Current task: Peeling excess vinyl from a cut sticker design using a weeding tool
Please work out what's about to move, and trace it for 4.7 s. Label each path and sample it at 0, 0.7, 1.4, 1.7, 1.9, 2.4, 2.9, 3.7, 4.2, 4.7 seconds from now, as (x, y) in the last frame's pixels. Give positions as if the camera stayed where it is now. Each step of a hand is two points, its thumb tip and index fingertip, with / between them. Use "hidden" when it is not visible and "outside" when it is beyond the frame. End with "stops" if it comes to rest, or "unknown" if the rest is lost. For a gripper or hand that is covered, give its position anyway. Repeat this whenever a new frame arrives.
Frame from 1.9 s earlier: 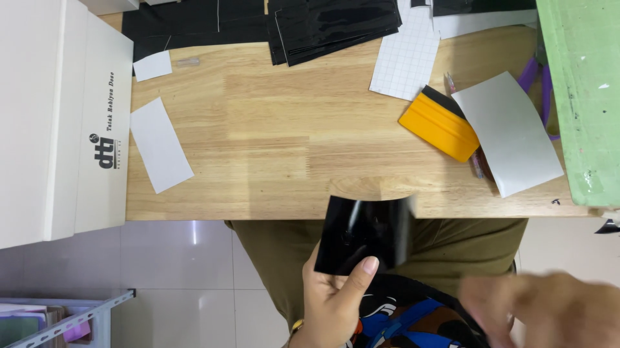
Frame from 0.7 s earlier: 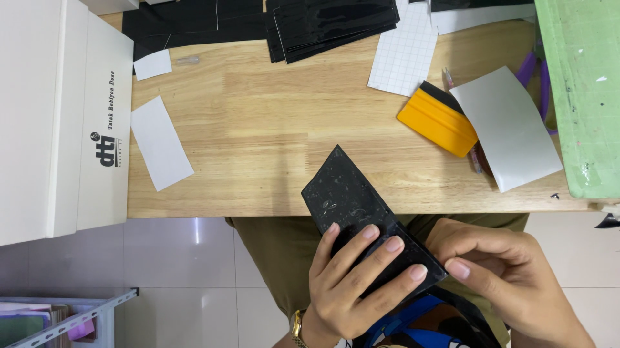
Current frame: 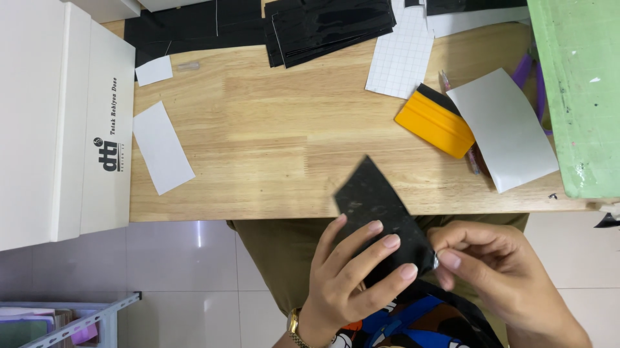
black vinyl sticker sheet with clear backing: (383, 217) (417, 241) (411, 216) (411, 234) (406, 237) (400, 223) (396, 220) (384, 209) (376, 203) (391, 213)
left hand: (408, 264)/(412, 265) (418, 274)/(406, 261) (396, 261)/(398, 257) (383, 253)/(391, 246) (376, 247)/(384, 243) (361, 233)/(370, 239) (350, 229)/(356, 240) (347, 240)/(355, 242) (392, 249)/(384, 243) (380, 241)/(386, 249)
right hand: (439, 252)/(430, 267) (414, 268)/(406, 267) (408, 264)/(400, 262) (410, 260)/(406, 269) (411, 257)/(408, 268) (418, 252)/(420, 270) (427, 247)/(428, 265) (383, 266)/(406, 247) (390, 251)/(399, 250) (405, 246)/(404, 248)

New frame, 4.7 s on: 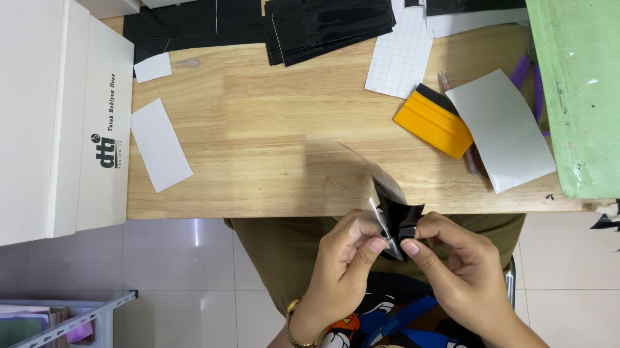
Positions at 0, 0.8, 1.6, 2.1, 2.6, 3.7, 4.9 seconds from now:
black vinyl sticker sheet with clear backing: (391, 211) (400, 210) (396, 216) (400, 218) (398, 221) (398, 219) (397, 232)
left hand: (381, 238)/(386, 246) (382, 239)/(383, 246) (381, 243)/(373, 257) (378, 240)/(375, 257) (365, 236)/(365, 255) (353, 230)/(355, 245) (349, 247)/(351, 248)
right hand: (404, 244)/(403, 246) (410, 243)/(409, 248) (416, 242)/(423, 255) (425, 239)/(429, 246) (432, 236)/(434, 241) (440, 225)/(440, 230) (446, 254)/(441, 242)

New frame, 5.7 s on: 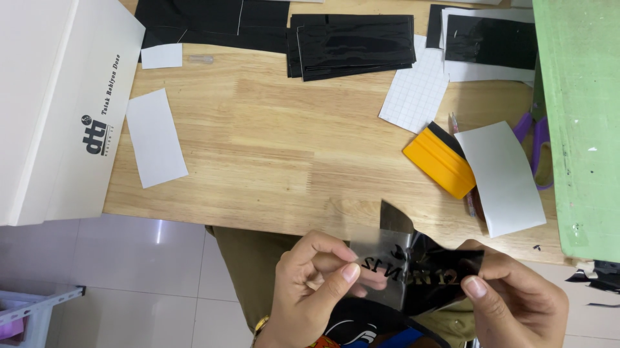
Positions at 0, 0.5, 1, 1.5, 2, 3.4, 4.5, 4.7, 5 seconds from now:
black vinyl sticker sheet with clear backing: (409, 266) (407, 259) (409, 254) (410, 260) (406, 259) (397, 251) (398, 252) (385, 238) (351, 223)
left hand: (355, 264)/(352, 265) (350, 259)/(347, 259) (346, 254)/(343, 252) (342, 251)/(340, 249) (337, 247)/(334, 247) (316, 239)/(312, 235) (315, 238)/(312, 232) (314, 232)/(307, 215) (293, 219)/(296, 204)
right hand: (470, 281)/(465, 277) (470, 275)/(466, 278) (475, 271)/(472, 274) (481, 272)/(477, 276) (480, 271)/(476, 273) (483, 266)/(476, 276) (489, 265)/(482, 272) (444, 258)/(439, 258) (371, 231)/(378, 241)

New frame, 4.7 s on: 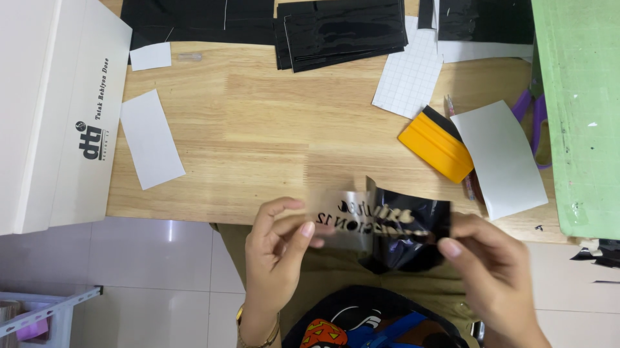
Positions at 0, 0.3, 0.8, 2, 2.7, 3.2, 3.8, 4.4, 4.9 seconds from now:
black vinyl sticker sheet with clear backing: (382, 227) (348, 213) (347, 197) (340, 190) (340, 188) (350, 188) (371, 184) (380, 186) (379, 182)
left hand: (310, 225)/(303, 208) (289, 212)/(291, 197) (306, 210)/(321, 212) (299, 207)/(311, 210) (303, 204)/(312, 209) (307, 206)/(316, 206) (317, 209)/(323, 197) (319, 197)/(317, 197) (319, 207)/(326, 194)
right hand: (442, 244)/(438, 245) (369, 220)/(375, 230) (363, 200)/(370, 205) (372, 196)/(379, 198) (372, 199)/(379, 202) (385, 192)/(392, 192) (425, 172)/(440, 180) (439, 174)/(452, 189) (434, 173)/(446, 180)

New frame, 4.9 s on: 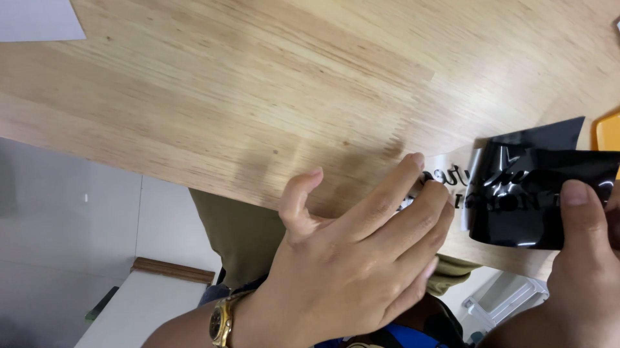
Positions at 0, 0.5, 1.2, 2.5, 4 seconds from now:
black vinyl sticker sheet with clear backing: (513, 191) (525, 191) (544, 190) (510, 187) (518, 181)
left hand: (432, 240)/(439, 203) (486, 227)/(468, 189) (464, 209)/(459, 204) (491, 188)/(505, 169) (489, 191)/(499, 193)
right hand: (580, 189)/(592, 208) (513, 257)/(524, 229) (537, 239)/(540, 226) (495, 203)/(492, 187) (495, 206)/(501, 182)

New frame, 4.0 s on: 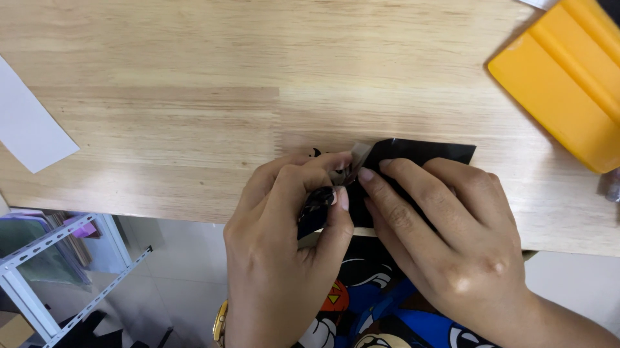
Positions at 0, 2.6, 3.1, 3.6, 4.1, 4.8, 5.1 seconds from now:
black vinyl sticker sheet with clear backing: (376, 169) (379, 203) (377, 204) (377, 202) (379, 202) (388, 211) (391, 212)
multicolored glitter weeding pen: (613, 186) (610, 225) (450, 306) (456, 303) (464, 304) (537, 274) (571, 263)
left hand: (336, 189)/(334, 191) (325, 177)/(348, 164) (326, 179)/(349, 166) (336, 177)/(350, 164) (334, 174)/(350, 165) (334, 179)/(351, 168) (341, 196)/(349, 175)
right hand: (372, 197)/(370, 172) (592, 209)/(555, 206) (402, 240)/(412, 229) (401, 239)/(409, 226) (408, 239)/(415, 226) (527, 255)/(531, 243) unknown

